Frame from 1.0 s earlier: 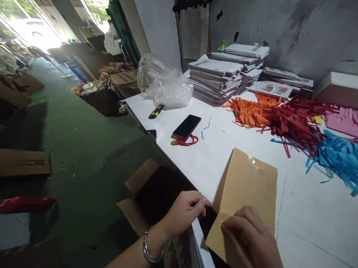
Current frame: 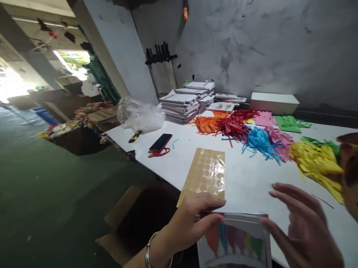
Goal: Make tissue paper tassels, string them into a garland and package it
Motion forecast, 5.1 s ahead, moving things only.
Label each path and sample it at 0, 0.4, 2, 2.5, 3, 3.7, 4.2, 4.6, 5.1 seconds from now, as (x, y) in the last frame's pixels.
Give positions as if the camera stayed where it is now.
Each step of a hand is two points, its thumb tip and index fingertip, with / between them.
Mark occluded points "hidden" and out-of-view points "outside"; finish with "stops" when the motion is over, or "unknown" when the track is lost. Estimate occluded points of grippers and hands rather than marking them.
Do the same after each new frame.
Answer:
flat printed garland package: (234, 243) (245, 265) hidden (222, 79) (240, 96) stops
brown fabric bag: (349, 175) (349, 175) (349, 175) (349, 175) (349, 175) outside outside outside outside
pile of yellow fringed tissue: (318, 164) (318, 164) (318, 164) (318, 164) (318, 164) (316, 154) (305, 156) (307, 151) (298, 153)
left hand: (225, 220)/(227, 208) (288, 243)/(287, 235) (279, 242)/(259, 188) (234, 69)/(231, 77) (281, 159)/(281, 157) (304, 165)/(319, 163) (285, 153)/(293, 157) (319, 168)/(314, 167) (326, 157)/(331, 157)
right hand: (270, 219)/(275, 197) (316, 257)/(320, 266) unknown

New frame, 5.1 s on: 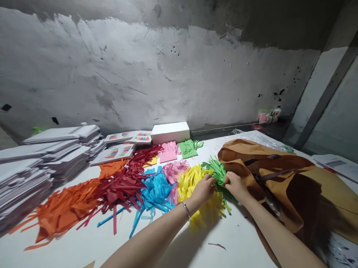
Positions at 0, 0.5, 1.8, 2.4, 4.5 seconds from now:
left hand: (214, 186)/(217, 183) (219, 186)/(218, 188) (221, 185)/(219, 186) (221, 185)/(218, 187) outside
right hand: (219, 180)/(221, 177) (220, 181)/(222, 180) (221, 184)/(223, 184) (220, 183)/(223, 184) unknown

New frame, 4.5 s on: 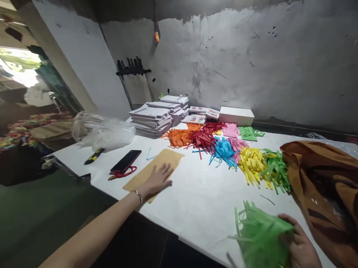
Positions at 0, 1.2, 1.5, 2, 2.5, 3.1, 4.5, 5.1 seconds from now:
green fringed tissue sheets: hidden (229, 215) (223, 214) (223, 216) (226, 217) (222, 224) (220, 222) (222, 220)
left hand: (174, 182)/(175, 169) (195, 200)/(209, 195) (218, 243)/(232, 234) (212, 224)/(221, 223) (213, 226)/(220, 234) (208, 236)/(218, 236) (206, 212)/(204, 218) (216, 228)/(221, 229)

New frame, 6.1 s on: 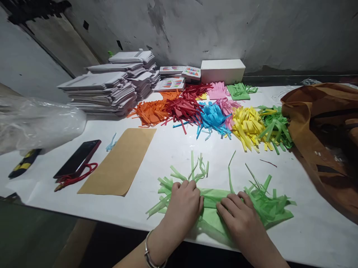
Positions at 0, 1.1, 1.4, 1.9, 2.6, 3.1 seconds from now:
green fringed tissue sheets: (214, 216) (219, 224) stops
green tissue tassel: (211, 201) (214, 202) (215, 204) (215, 207) (221, 211) (221, 209)
left hand: (199, 193)/(198, 200) (201, 196)/(203, 202) (207, 203)/(210, 209) (207, 206)/(207, 213) (209, 206)/(210, 213) (215, 208)/(212, 215)
right hand: (225, 208)/(218, 209) (230, 208)/(222, 206) (221, 208)/(218, 211) (226, 211)/(220, 215) (239, 213)/(232, 216) (233, 212)/(226, 215)

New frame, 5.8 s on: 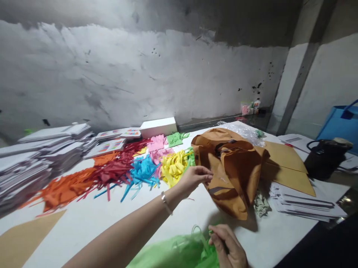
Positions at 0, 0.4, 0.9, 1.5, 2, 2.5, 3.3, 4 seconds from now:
green tissue tassel: (211, 246) outside outside outside outside outside outside outside
left hand: (215, 177)/(212, 178) (166, 261)/(165, 258) outside outside outside outside outside outside
right hand: (216, 237)/(209, 231) (174, 262)/(169, 264) outside outside outside outside outside outside

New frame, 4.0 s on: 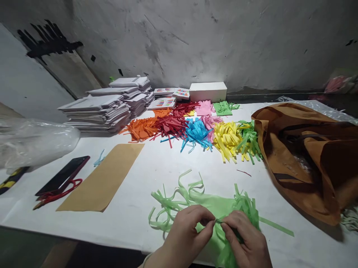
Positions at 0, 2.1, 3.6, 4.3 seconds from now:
green fringed tissue sheets: (214, 208) (225, 213) (215, 224) (214, 217)
green tissue tassel: (222, 238) (146, 183) (135, 162) (135, 162)
left hand: (209, 222)/(214, 226) (109, 177)/(105, 177) (195, 237)/(204, 241) (196, 207)/(197, 215)
right hand: (226, 226)/(224, 233) (244, 221)/(244, 203) (233, 242)/(224, 234) (228, 224)/(220, 216)

